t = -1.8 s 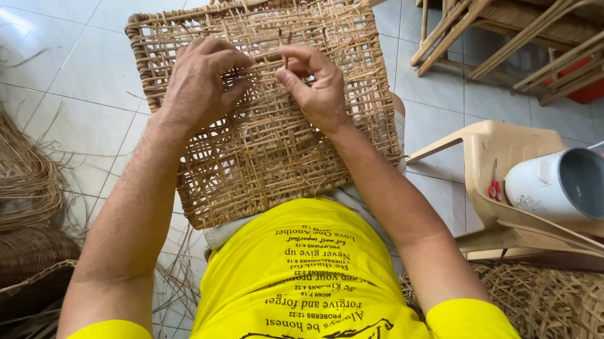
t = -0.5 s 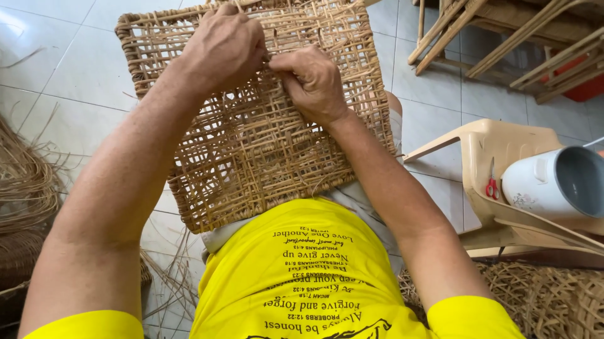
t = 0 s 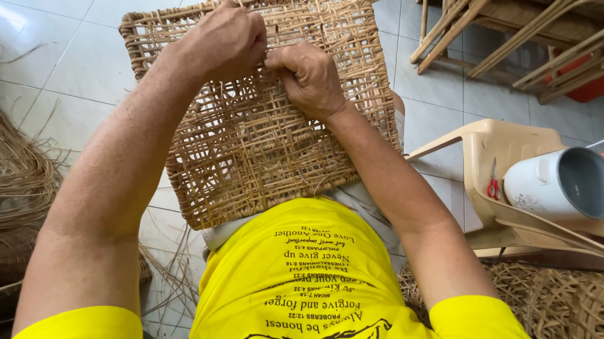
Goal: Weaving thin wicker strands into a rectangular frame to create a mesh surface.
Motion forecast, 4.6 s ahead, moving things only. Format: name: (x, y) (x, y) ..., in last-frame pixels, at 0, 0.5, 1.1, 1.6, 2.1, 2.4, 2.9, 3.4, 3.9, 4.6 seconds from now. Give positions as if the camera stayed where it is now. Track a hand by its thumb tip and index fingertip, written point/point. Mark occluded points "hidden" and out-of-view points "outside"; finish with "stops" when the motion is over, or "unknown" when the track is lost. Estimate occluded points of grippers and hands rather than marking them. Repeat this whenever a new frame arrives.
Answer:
woven wicker frame panel: (266, 111) (262, 110) (264, 110) (266, 110) (271, 112) (271, 112) (265, 107) (305, 6) (277, 76) (258, 118)
thin wicker strand: (264, 58) (262, 52) (250, 46) (253, 45) hidden hidden hidden hidden hidden hidden
left hand: (262, 37)/(253, 53) (259, 42)/(258, 42) (222, 9)/(231, 14) (233, 17)/(240, 27) unknown
right hand: (278, 61)/(269, 64) (265, 61)/(270, 71) (269, 72)/(261, 64) (267, 72)/(260, 68) (317, 55)/(308, 47) (408, 106)/(407, 91) (382, 80)/(372, 75) (588, 55)/outside (411, 75)/(399, 61) (323, 125)/(345, 98)

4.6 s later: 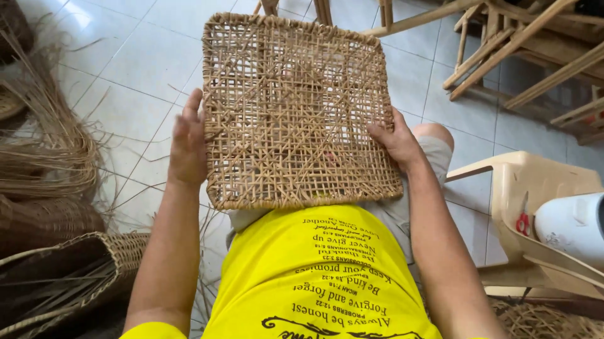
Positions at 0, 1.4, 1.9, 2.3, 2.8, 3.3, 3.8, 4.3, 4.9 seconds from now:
woven wicker frame panel: (297, 115) (298, 115) (301, 116) (304, 117) (313, 64) (406, 47) (392, 113) (376, 130) (375, 128)
left hand: (164, 121)/(197, 96) (231, 188)/(233, 180) (216, 148)/(189, 116) (217, 132)/(232, 141) (202, 34)/(213, 56) outside (295, 85)/(298, 102) (305, 104)/(301, 116) (304, 101)/(301, 112)
right hand: (357, 127)/(379, 107) (373, 143)/(392, 122) (373, 146)/(391, 125) (376, 135)/(386, 124) (413, 120)/(407, 120) (441, 157)/(446, 146) (468, 159)/(476, 162) (387, 162)/(412, 113) (344, 186)/(367, 134)

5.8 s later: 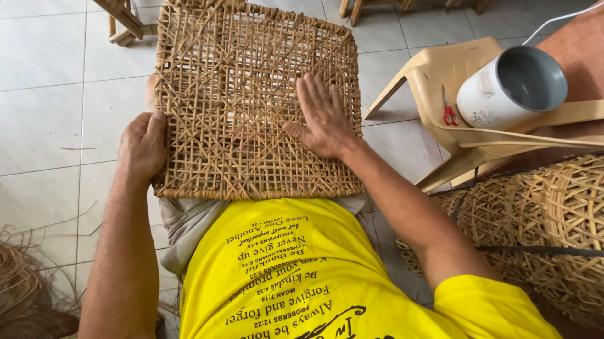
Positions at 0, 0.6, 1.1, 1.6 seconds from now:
right hand: (285, 126)/(297, 80) (281, 141)/(294, 91) (283, 170)/(292, 113) (283, 165)/(283, 108)

